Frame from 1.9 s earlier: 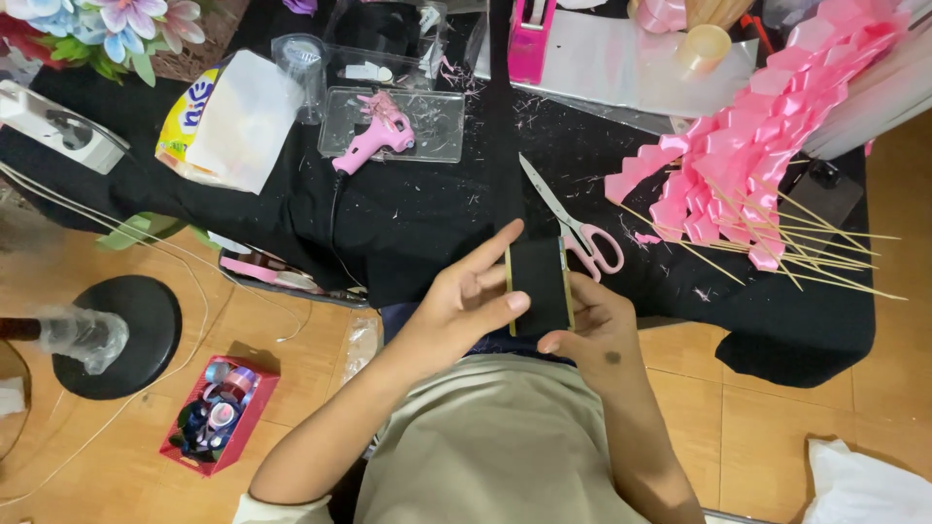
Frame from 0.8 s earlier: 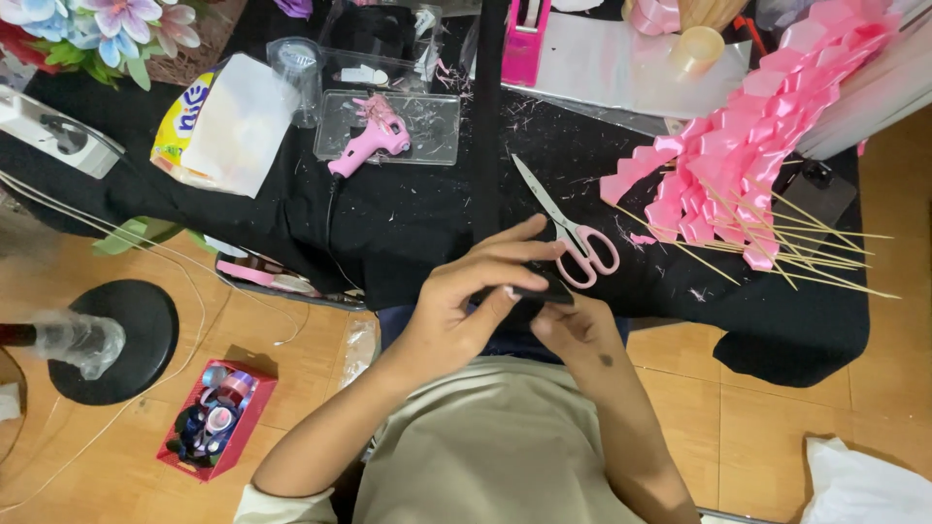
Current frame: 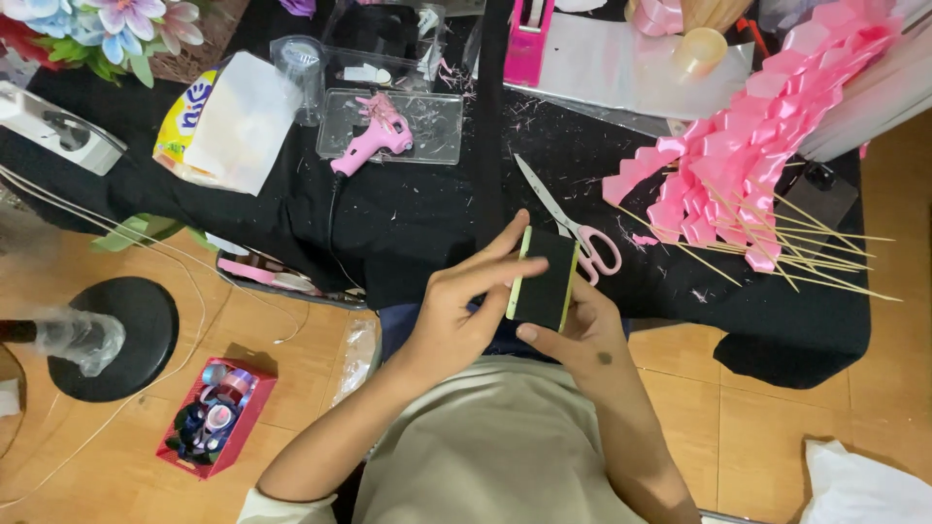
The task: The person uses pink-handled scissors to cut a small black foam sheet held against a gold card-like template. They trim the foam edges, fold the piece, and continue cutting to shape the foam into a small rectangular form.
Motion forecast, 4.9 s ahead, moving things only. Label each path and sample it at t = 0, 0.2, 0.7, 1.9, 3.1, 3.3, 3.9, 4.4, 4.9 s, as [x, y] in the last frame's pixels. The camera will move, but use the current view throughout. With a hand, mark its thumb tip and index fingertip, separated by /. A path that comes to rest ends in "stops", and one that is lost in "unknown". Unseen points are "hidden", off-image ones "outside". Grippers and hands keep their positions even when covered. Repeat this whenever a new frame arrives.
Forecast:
gold card wrapped in black sheet: [543, 279] [544, 262] [537, 292] [523, 262] [540, 257] [539, 276] [534, 267] [533, 251] [525, 276]
left hand: [507, 274]/[537, 261] [504, 269]/[516, 230] [529, 293]/[551, 276] [506, 276]/[522, 229] [527, 293]/[544, 250] [512, 286]/[536, 264] [523, 297]/[509, 218] [513, 289]/[505, 213] [514, 301]/[498, 216]
right hand: [516, 323]/[526, 266] [516, 310]/[527, 259] [541, 321]/[558, 234] [533, 303]/[555, 241] [524, 304]/[557, 238] [539, 292]/[543, 266] [564, 266]/[550, 264] [553, 279]/[572, 241] [556, 265]/[552, 268]

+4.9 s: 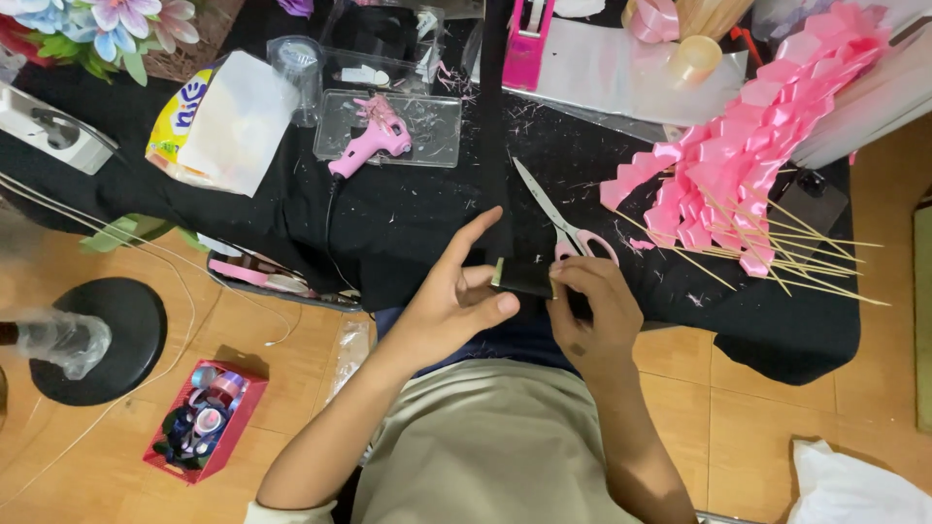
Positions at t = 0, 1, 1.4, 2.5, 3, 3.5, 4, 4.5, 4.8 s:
gold card wrapped in black sheet: [526, 278] [544, 247] [539, 260] [528, 246] [505, 249] [535, 251] [511, 271] [521, 251] [499, 243]
left hand: [515, 302]/[499, 218] [511, 298]/[489, 208] [515, 301]/[494, 212] [501, 268]/[485, 206] [515, 290]/[477, 192] [509, 291]/[500, 220] [514, 307]/[499, 210] [513, 295]/[512, 228] [478, 256]/[479, 278]
right hand: [557, 267]/[552, 270] [559, 265]/[566, 259] [552, 274]/[559, 270] [553, 256]/[564, 248] [539, 258]/[533, 263] [554, 270]/[563, 263] [552, 265]/[543, 258] [531, 278]/[536, 264] [575, 255]/[586, 229]

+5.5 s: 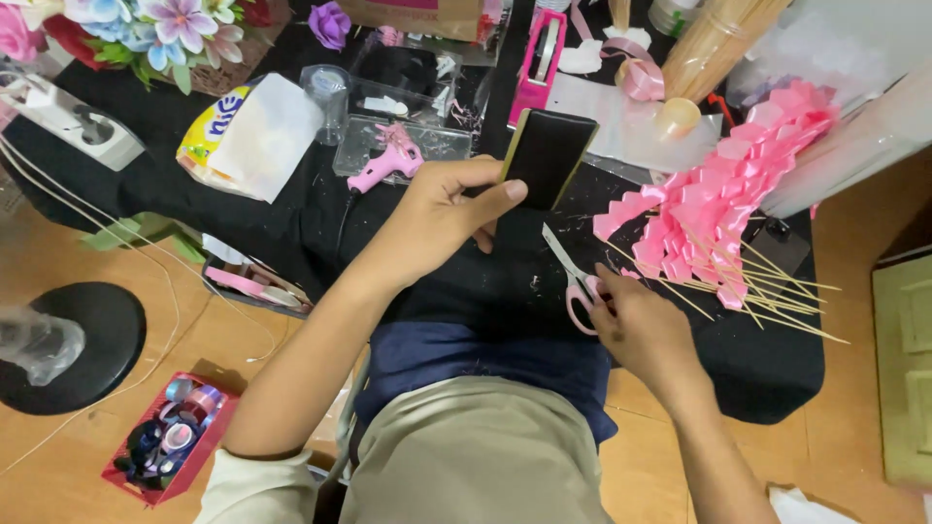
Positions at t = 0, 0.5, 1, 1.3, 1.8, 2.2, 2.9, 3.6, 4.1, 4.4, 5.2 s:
pink-handled scissors: [577, 277] [580, 281] [616, 305] [610, 307] [607, 306] [605, 306] [611, 308] [608, 306] [600, 302] [608, 306] [579, 253]
gold card wrapped in black sheet: [546, 159] [529, 178] [556, 212] [555, 218] [562, 219] [563, 218] [562, 215] [559, 214] [543, 188] [492, 212] [502, 256]
left hand: [518, 189]/[535, 189] [510, 204]/[520, 199] [531, 229]/[507, 256] [531, 234]/[494, 259] [537, 235]/[502, 262] [537, 235]/[505, 262] [536, 233]/[495, 267] [534, 231]/[488, 260] [523, 206]/[533, 222] [482, 228]/[449, 251] [489, 270]/[458, 289]
right hand: [602, 307]/[599, 270] [595, 325]/[576, 286] [656, 361]/[618, 306] [661, 339]/[611, 304] [651, 334]/[602, 305] [645, 331]/[595, 305] [659, 363]/[615, 306] [651, 336]/[612, 302] [632, 336]/[598, 302] [698, 394]/[599, 338] [645, 352]/[575, 327]

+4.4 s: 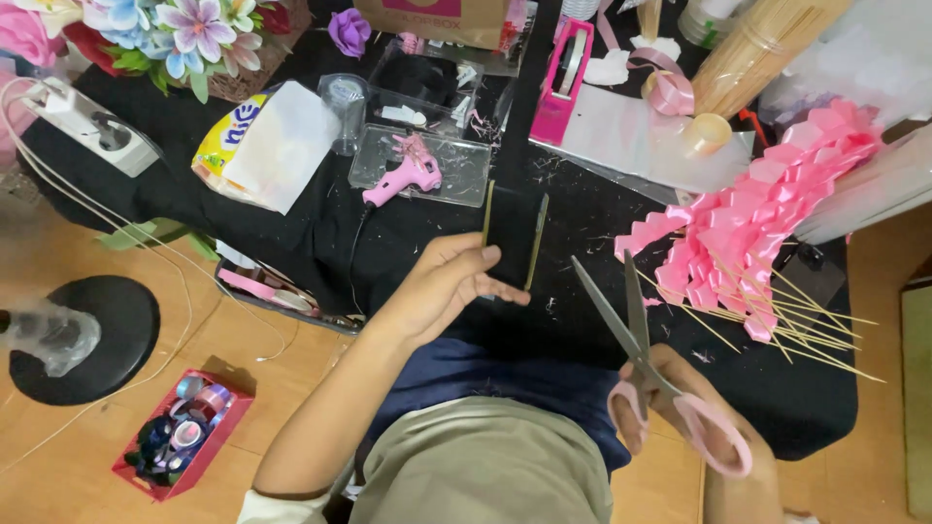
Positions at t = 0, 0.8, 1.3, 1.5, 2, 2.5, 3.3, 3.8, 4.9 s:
pink-handled scissors: [644, 365] [611, 345] [617, 360] [614, 371] [601, 388] [598, 384] [589, 387] [599, 377] [610, 363]
gold card wrapped in black sheet: [513, 236] [520, 280] [525, 305] [524, 307] [527, 311] [524, 303] [527, 302] [547, 279] [562, 277]
left hand: [501, 252]/[466, 275] [506, 295]/[474, 313] [504, 316]/[466, 322] [504, 314]/[464, 321] [505, 314]/[470, 339] [503, 306]/[469, 335] [507, 301]/[464, 314] [523, 273]/[537, 269] [532, 277]/[494, 299]
right hand: [735, 454]/[623, 376] [678, 405]/[598, 365] [692, 391]/[616, 390] [688, 410]/[607, 401] [645, 442]/[583, 424] [632, 421]/[585, 421] [614, 436]/[569, 417] [603, 418]/[573, 401] [639, 410]/[577, 388]

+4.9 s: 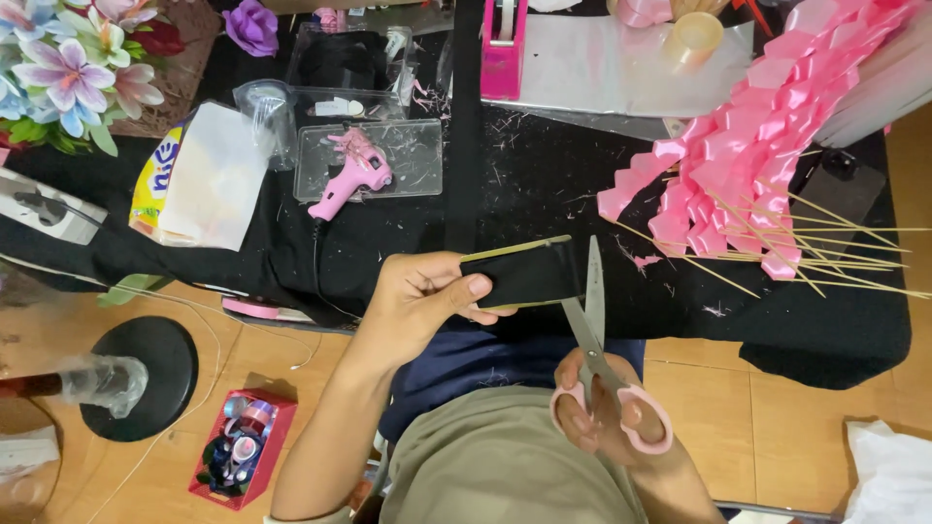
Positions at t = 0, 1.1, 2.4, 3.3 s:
pink-handled scissors: [594, 358] [596, 387] [582, 354] [607, 395]
gold card wrapped in black sheet: [521, 274] [526, 300] [491, 228] [535, 317]
left hand: [486, 282]/[450, 312] [491, 294]/[500, 304] [455, 248]/[447, 275] [495, 320]/[511, 331]
right hand: [628, 414]/[565, 388] [630, 459]/[557, 406] [642, 420]/[544, 394] [643, 480]/[558, 399]

